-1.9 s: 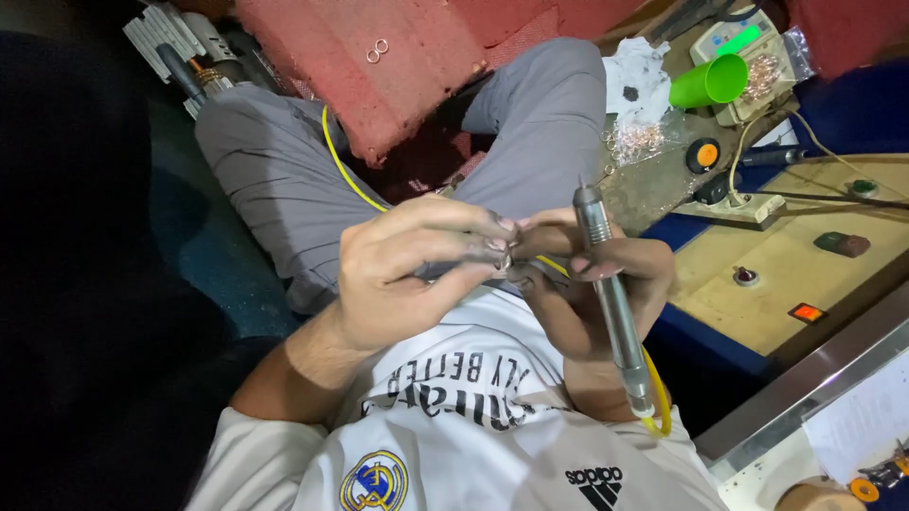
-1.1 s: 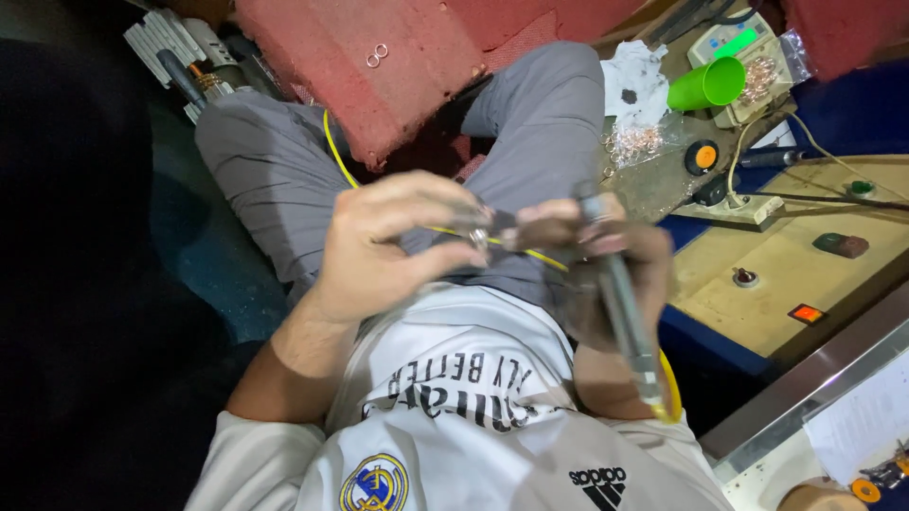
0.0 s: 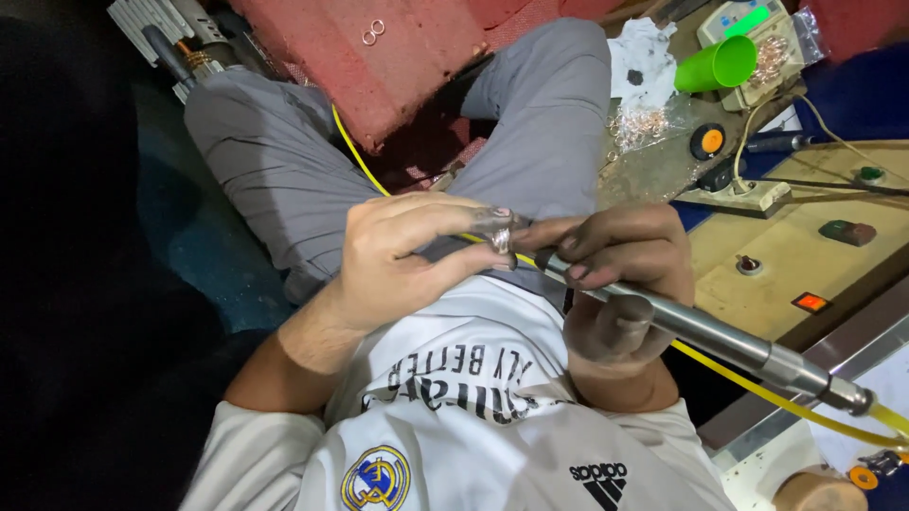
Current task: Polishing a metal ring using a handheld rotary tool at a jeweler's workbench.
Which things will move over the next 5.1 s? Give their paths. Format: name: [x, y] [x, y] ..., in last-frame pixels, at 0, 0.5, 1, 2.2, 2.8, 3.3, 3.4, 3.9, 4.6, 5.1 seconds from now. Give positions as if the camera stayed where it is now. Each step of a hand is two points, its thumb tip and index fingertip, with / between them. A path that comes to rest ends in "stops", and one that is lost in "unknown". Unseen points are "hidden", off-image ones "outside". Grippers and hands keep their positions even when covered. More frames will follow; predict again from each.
steel rotary tool with yellow hose: [696, 329] [684, 326] [685, 324] stops
left hand: [511, 259]/[495, 232] [511, 256]/[497, 233] [507, 252]/[489, 238] [504, 245]/[479, 243] [508, 247]/[483, 242] [507, 247]/[494, 244] [504, 245]/[495, 245] [503, 246]/[498, 247] [503, 246]/[488, 243] [503, 242]/[488, 240]
right hand: [648, 312]/[585, 271] [630, 304]/[573, 272] [632, 297]/[572, 270] [619, 290]/[571, 266] [623, 301]/[570, 268] [622, 296]/[569, 264] [616, 294]/[567, 269] [619, 296]/[566, 263] [622, 299]/[569, 265] [607, 289]/[567, 268]

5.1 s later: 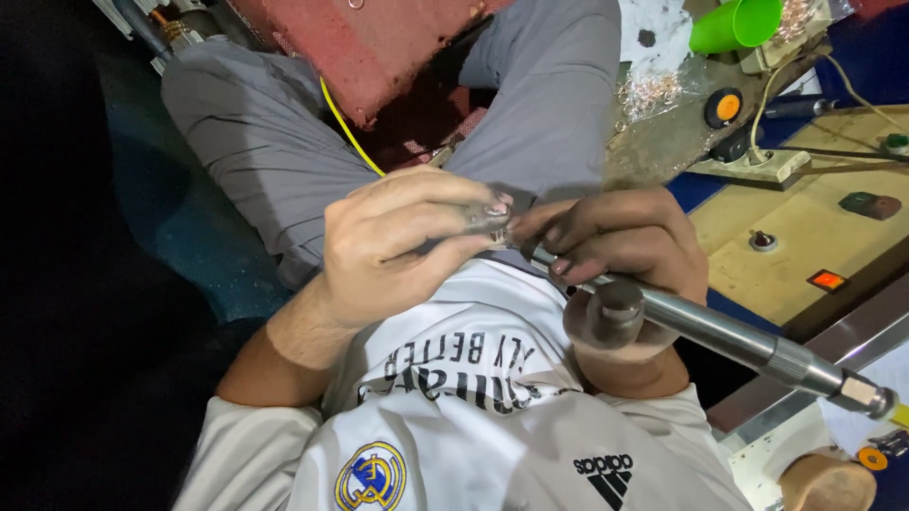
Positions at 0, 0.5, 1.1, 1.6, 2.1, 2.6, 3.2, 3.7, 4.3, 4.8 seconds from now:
small metal ring: [498, 234] [499, 234] [498, 232] [500, 232] [501, 233] [503, 234] [503, 234] [504, 235] [502, 234] [497, 213]
steel rotary tool with yellow hose: [703, 325] [699, 322] [698, 319] [702, 320] [701, 318] [707, 317] [700, 319] [705, 324] [705, 325] [687, 309]
left hand: [499, 234]/[483, 232] [496, 231]/[480, 233] [496, 228]/[487, 226] [493, 223]/[480, 228] [501, 227]/[493, 223] [503, 233]/[491, 231] [499, 234]/[491, 229] [504, 233]/[486, 232] [502, 232]/[487, 232] [503, 246]/[489, 196]
right hand: [614, 293]/[569, 264] [587, 298]/[567, 263] [590, 287]/[565, 258] [592, 293]/[569, 258] [596, 288]/[568, 253] [612, 282]/[576, 259] [579, 297]/[568, 259] [608, 289]/[573, 262] [623, 293]/[572, 265] [629, 284]/[634, 247]

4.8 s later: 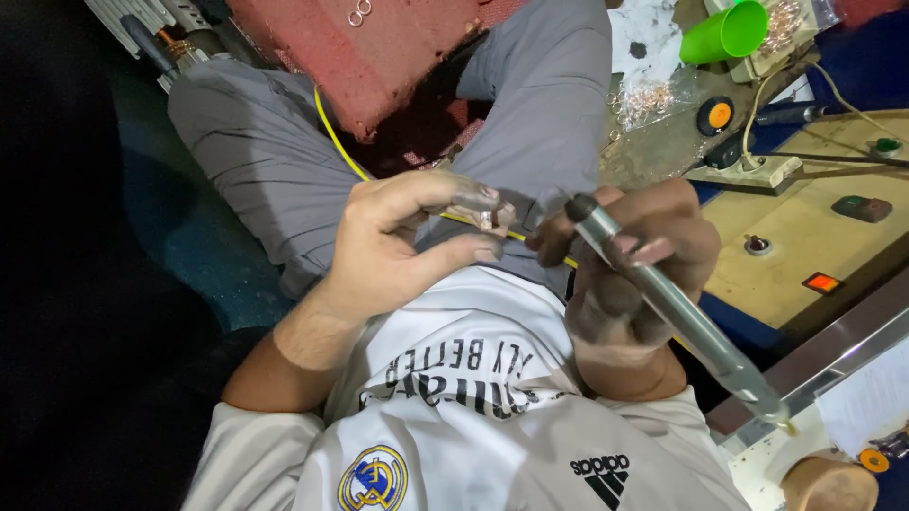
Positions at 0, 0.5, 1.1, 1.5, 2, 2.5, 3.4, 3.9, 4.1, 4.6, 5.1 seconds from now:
steel rotary tool with yellow hose: [670, 305] [714, 322] [688, 331] [678, 334] [674, 331] [677, 330] [674, 329] [678, 334] [678, 329] stops
left hand: [498, 250]/[483, 202] [504, 248]/[492, 219] [505, 246]/[491, 213] [503, 244]/[486, 216] [502, 238]/[485, 223] [500, 235]/[487, 217] [501, 227]/[484, 221] stops
right hand: [615, 282]/[619, 247] [624, 296]/[587, 276] [616, 302]/[566, 263] [604, 300]/[556, 263] [597, 299]/[554, 262] [601, 297]/[557, 261] [593, 293]/[545, 263] [588, 292]/[540, 265] [597, 289]/[545, 264] [586, 291]/[538, 263] [583, 292]/[537, 263]

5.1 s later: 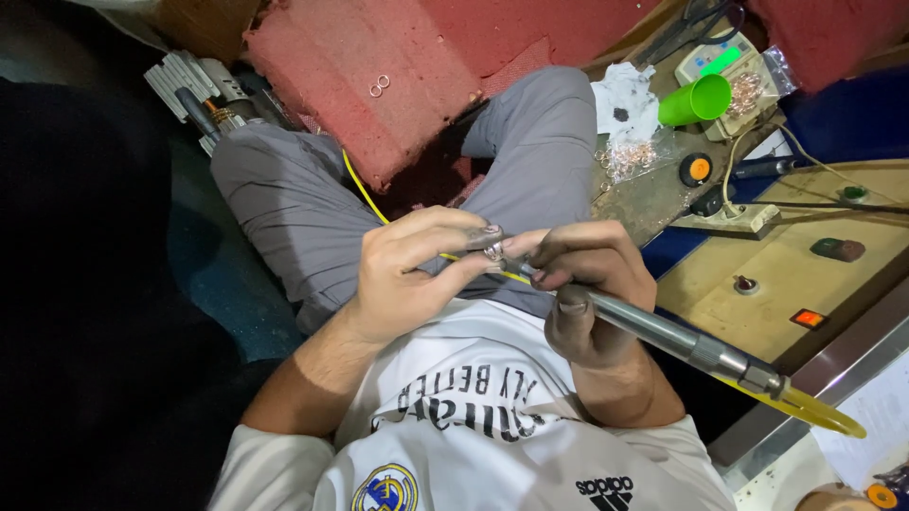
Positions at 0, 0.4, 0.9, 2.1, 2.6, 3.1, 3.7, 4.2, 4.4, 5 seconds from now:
steel rotary tool with yellow hose: [646, 325] [652, 331] [647, 325] [648, 325] [649, 325] [651, 333] [655, 339] stops
right hand: [570, 294]/[534, 279] [574, 296]/[533, 281] [570, 291]/[532, 281] [576, 291]/[533, 281] [576, 289]/[533, 282] [579, 299]/[534, 286] [577, 307]/[533, 290] stops

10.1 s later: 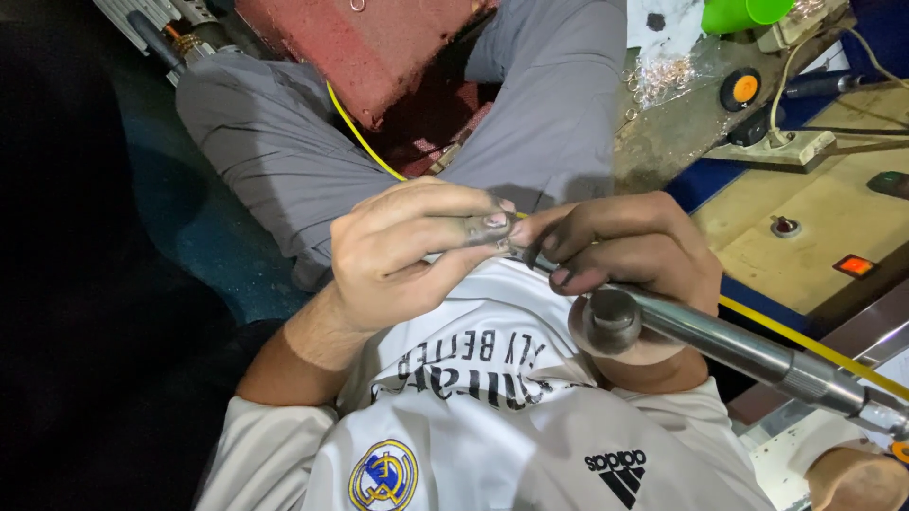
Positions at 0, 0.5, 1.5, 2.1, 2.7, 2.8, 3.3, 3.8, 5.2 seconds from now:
small metal ring: [506, 244] [506, 244] [502, 237] [499, 238] [496, 238] [496, 239] [496, 238] [497, 238] [489, 224]
steel rotary tool with yellow hose: [712, 334] [711, 329] [712, 331] [711, 331] [709, 334] [711, 333] [710, 332] [711, 330] [683, 309]
left hand: [504, 241]/[496, 234] [505, 234]/[496, 232] [507, 244]/[487, 236] [515, 257]/[488, 233] [518, 259]/[489, 231] [518, 260]/[489, 233] [520, 259]/[484, 230] [522, 262]/[481, 229] [497, 258]/[479, 210]
right hand: [613, 301]/[570, 276] [606, 292]/[573, 269] [608, 299]/[576, 272] [603, 287]/[570, 268] [607, 305]/[568, 270] [603, 304]/[569, 277] [610, 305]/[566, 274] [613, 298]/[565, 278] [615, 269]/[633, 244]

